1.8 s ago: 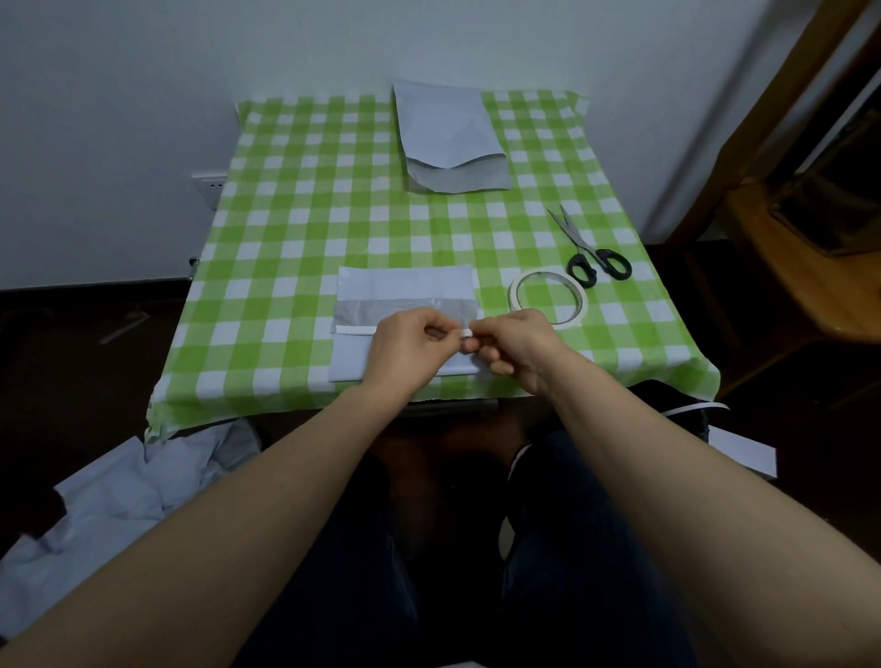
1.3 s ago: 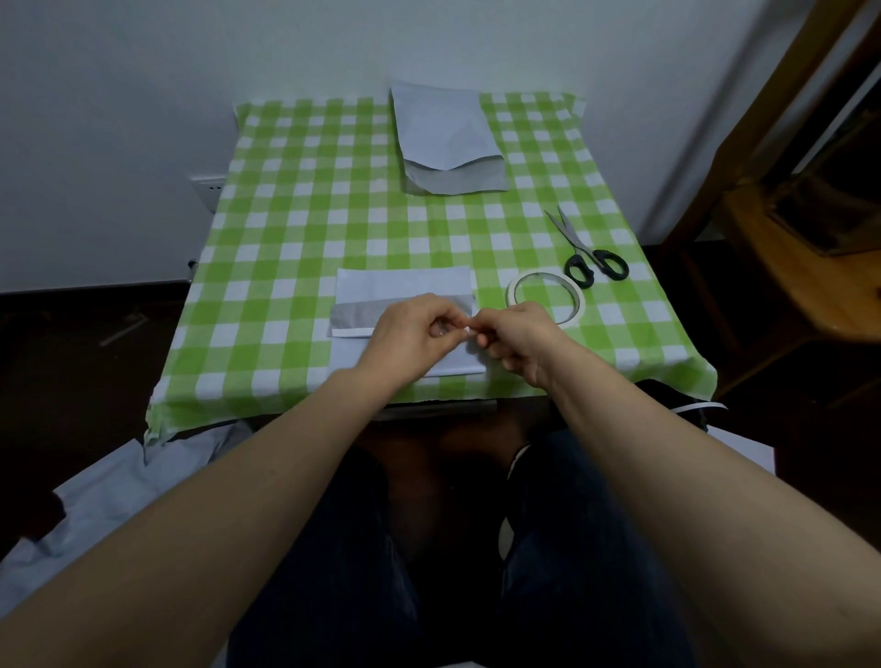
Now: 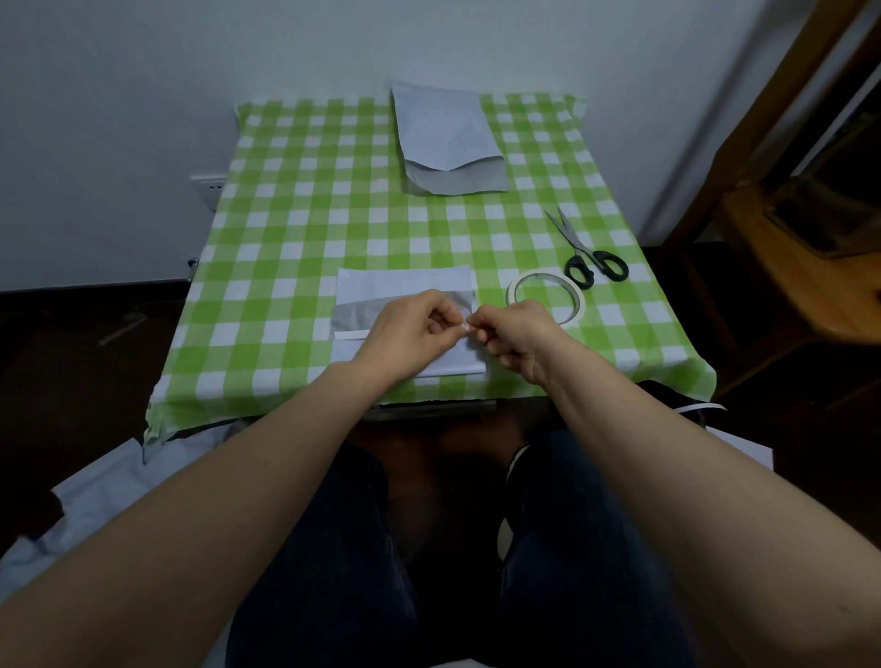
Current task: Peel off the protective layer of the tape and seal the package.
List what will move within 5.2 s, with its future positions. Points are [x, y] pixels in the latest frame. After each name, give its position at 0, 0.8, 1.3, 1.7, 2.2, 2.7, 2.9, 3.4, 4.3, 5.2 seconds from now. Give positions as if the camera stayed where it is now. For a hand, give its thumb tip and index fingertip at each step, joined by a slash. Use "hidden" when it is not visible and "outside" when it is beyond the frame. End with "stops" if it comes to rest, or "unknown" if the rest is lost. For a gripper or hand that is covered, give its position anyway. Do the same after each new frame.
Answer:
white mailer bag with taped flap: [390, 302] [384, 302] [384, 304] [383, 303] [415, 326] [405, 325] stops
white tape backing strip: [363, 335] [359, 334] [359, 337] [359, 335] [401, 298] [315, 290] [269, 291] [225, 269] [662, 276] [732, 379]
left hand: [466, 328]/[459, 321] [459, 327]/[463, 321] [453, 325]/[455, 316] [445, 325]/[444, 322] [376, 291]/[387, 297] [295, 288]/[305, 288] [242, 288]/[252, 289] [163, 275]/[173, 274] [586, 243]/[607, 250] [751, 279]/[755, 293]
right hand: [472, 321]/[477, 332] [469, 323]/[474, 331] [468, 322]/[476, 333] [471, 322]/[480, 334] [475, 321]/[485, 332] [482, 319]/[488, 335] [483, 319]/[488, 337] [488, 333]/[489, 352] [635, 304]/[651, 253] [705, 390]/[705, 392]

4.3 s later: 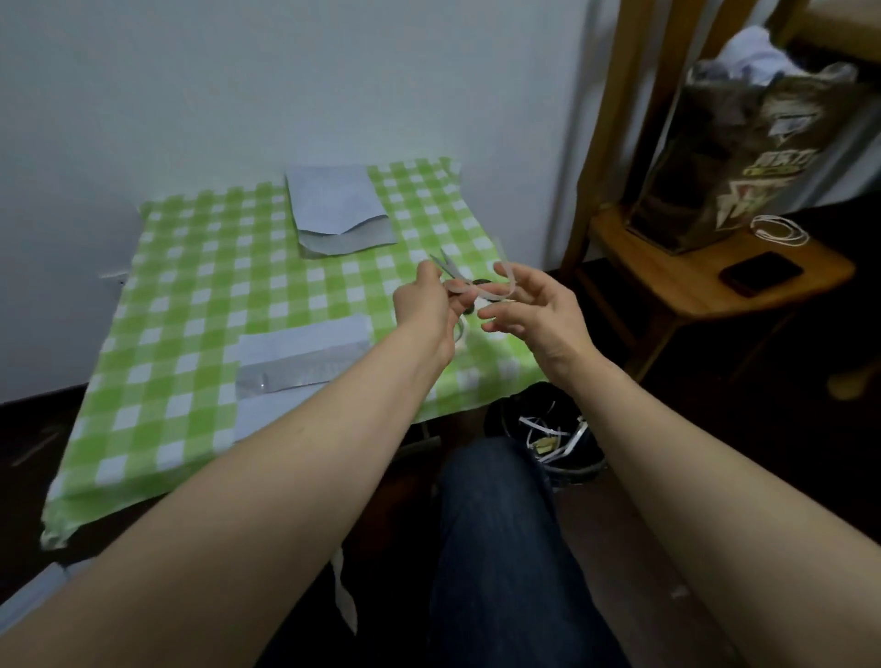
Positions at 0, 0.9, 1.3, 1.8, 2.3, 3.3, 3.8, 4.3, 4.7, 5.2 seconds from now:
white mailer bag with taped flap: [300, 372] [300, 372] [300, 372] [300, 372] [300, 372] [320, 372] [312, 374] [299, 369] [310, 368] [308, 368]
white tape backing strip: [501, 292] [617, 370] hidden hidden hidden hidden hidden hidden hidden hidden
left hand: [437, 276]/[449, 279] [586, 284]/[590, 294] [565, 286]/[571, 289] [436, 291]/[447, 296] [303, 385]/[307, 340] [308, 373]/[313, 327] [301, 342]/[306, 317] [243, 304]/[267, 319] [236, 344]/[235, 327] [242, 338]/[242, 327]
right hand: [486, 318]/[492, 275] [598, 384]/[599, 386] [606, 383]/[603, 379] [525, 294]/[515, 284] [383, 364]/[370, 345] [336, 371]/[343, 333] [352, 334]/[346, 317] [353, 316]/[358, 327] [366, 322]/[368, 326] [353, 315]/[357, 315]

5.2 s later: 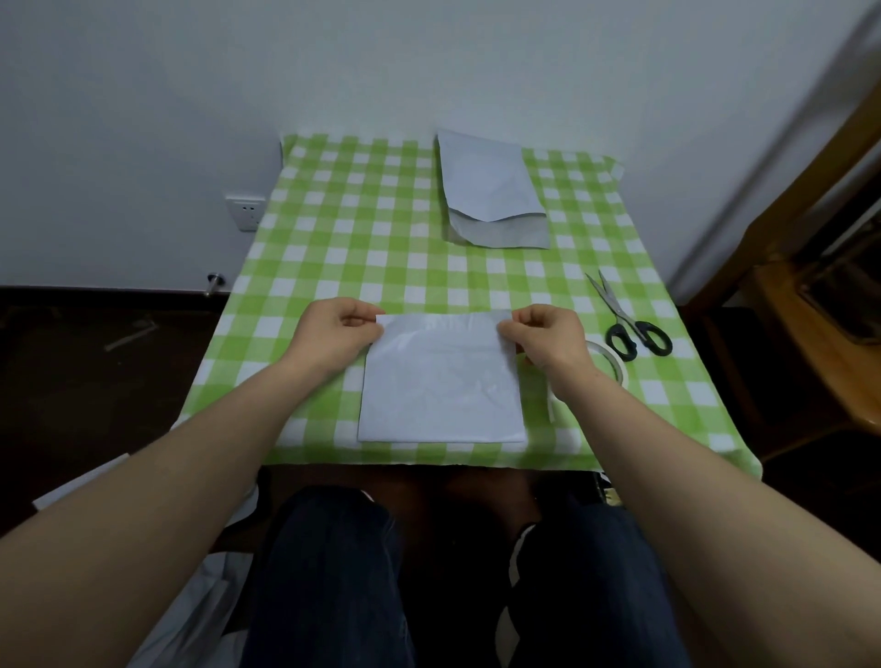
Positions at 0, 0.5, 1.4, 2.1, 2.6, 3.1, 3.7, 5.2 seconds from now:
left hand: [380, 324]/[381, 310] [379, 318]/[379, 322] [379, 322]/[380, 328] [375, 314]/[376, 323] [376, 314]/[376, 327] [373, 318]/[357, 345] [372, 319]/[355, 344] [374, 319]/[355, 331]
right hand: [500, 328]/[509, 332] [508, 330]/[513, 343] [507, 325]/[508, 347] [503, 325]/[507, 345] [504, 326]/[510, 347] [506, 331]/[524, 344] stops

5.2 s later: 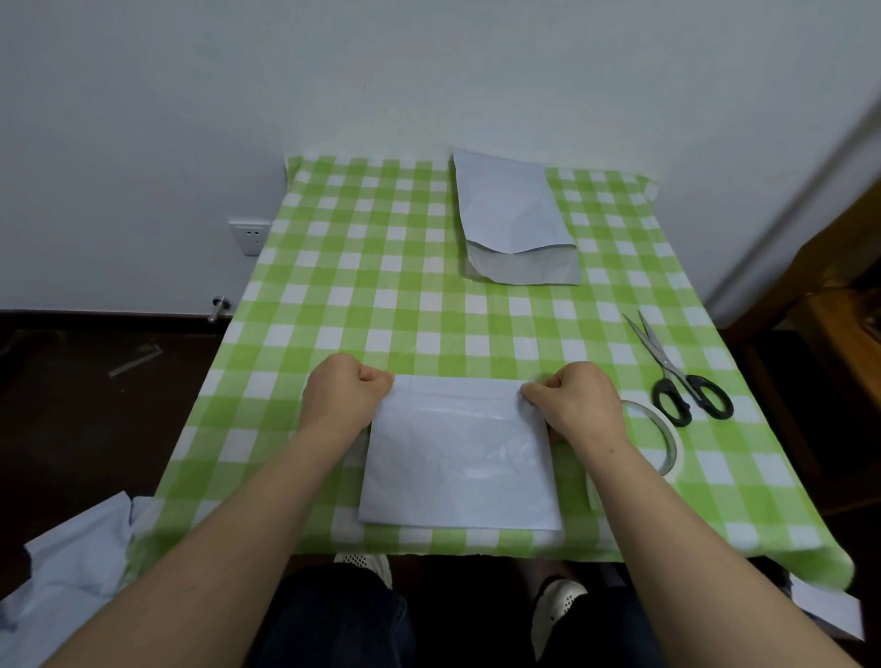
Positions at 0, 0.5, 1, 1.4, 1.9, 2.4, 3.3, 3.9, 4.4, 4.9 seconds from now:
left hand: [382, 374]/[359, 395] [384, 373]/[369, 404] [444, 414]/[452, 366] [452, 424]/[455, 370] [453, 411]/[454, 367] [471, 419]/[475, 370] [426, 407]/[412, 364] [441, 401]/[433, 344] [447, 411]/[443, 370] [447, 411]/[442, 370]
right hand: [532, 388]/[558, 406] [532, 388]/[551, 408] [480, 397]/[477, 355] [468, 414]/[469, 379] [485, 409]/[485, 383] [494, 421]/[487, 381] [492, 411]/[481, 381] [478, 401]/[473, 386] [507, 401]/[510, 402] [485, 416]/[482, 380]

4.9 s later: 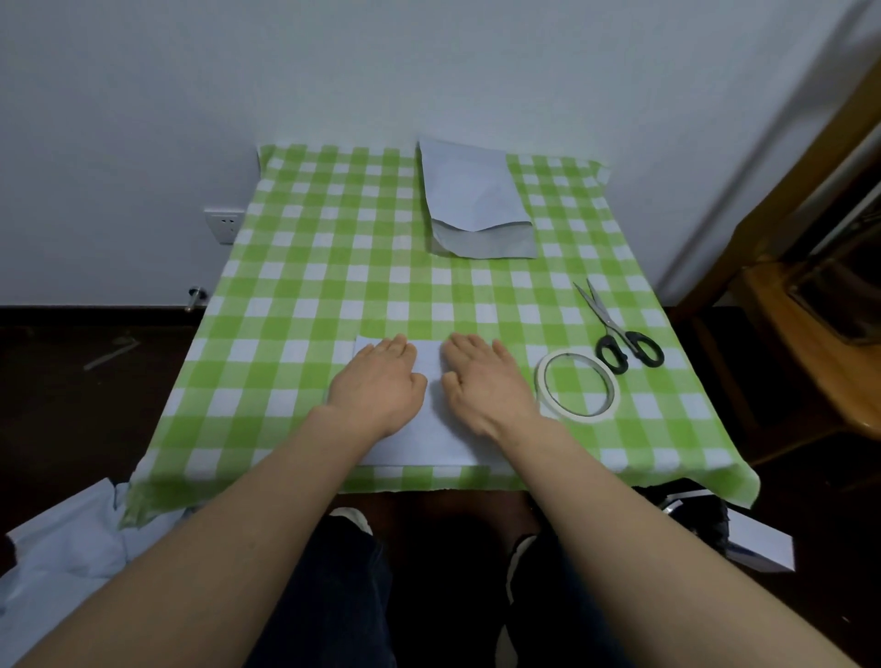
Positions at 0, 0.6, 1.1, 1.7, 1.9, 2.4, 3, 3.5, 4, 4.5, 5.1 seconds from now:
white mailer bag with taped flap: [435, 402] [435, 402] [435, 402] [435, 402] [435, 402] [435, 402] [435, 402] [435, 402] [435, 402] [421, 408] [412, 389]
left hand: [414, 365]/[410, 332] [437, 376]/[438, 334] [396, 360]/[383, 323] [384, 368]/[376, 330] [410, 359]/[400, 320] [399, 365]/[390, 329] [422, 379]/[407, 333] [412, 376]/[375, 333] [385, 352]/[365, 339] [390, 361]/[365, 305] [378, 323]/[360, 335]
right hand: [448, 368]/[446, 340] [457, 377]/[451, 341] [455, 375]/[449, 340] [473, 375]/[472, 344] [461, 364]/[467, 339] [452, 372]/[457, 339] [439, 382]/[447, 341] [445, 376]/[455, 338] [468, 367]/[478, 340] [458, 365]/[455, 359] [442, 340]/[458, 316]

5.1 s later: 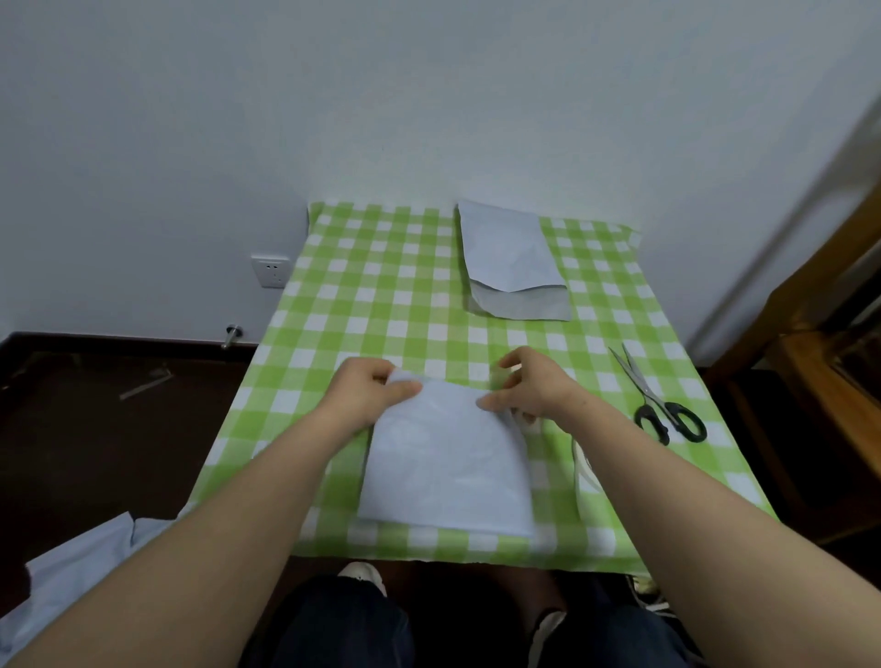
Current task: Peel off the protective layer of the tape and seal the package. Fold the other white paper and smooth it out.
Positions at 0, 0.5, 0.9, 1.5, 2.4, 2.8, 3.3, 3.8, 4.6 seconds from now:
white mailer bag with taped flap: [447, 452] [394, 289] [380, 278] stops
white mailer bag with open grey flap: [511, 259] [511, 259] [511, 259] [500, 289] [440, 424] [444, 422] [444, 422] [444, 422] [436, 433]
left hand: [418, 383]/[399, 393] [369, 297]/[362, 277] [405, 314]/[390, 283] [437, 325]/[437, 328] [461, 451]/[454, 385] [487, 472]/[485, 440] [466, 399]/[449, 371] [452, 350]/[442, 319] [370, 451]/[358, 392]
right hand: [480, 403]/[496, 379] [449, 293]/[445, 291] [455, 272]/[472, 256] [477, 325]/[478, 323] [546, 430]/[531, 409] [523, 454]/[490, 435] [503, 381]/[502, 381] [484, 353]/[482, 331] [497, 501]/[459, 460]

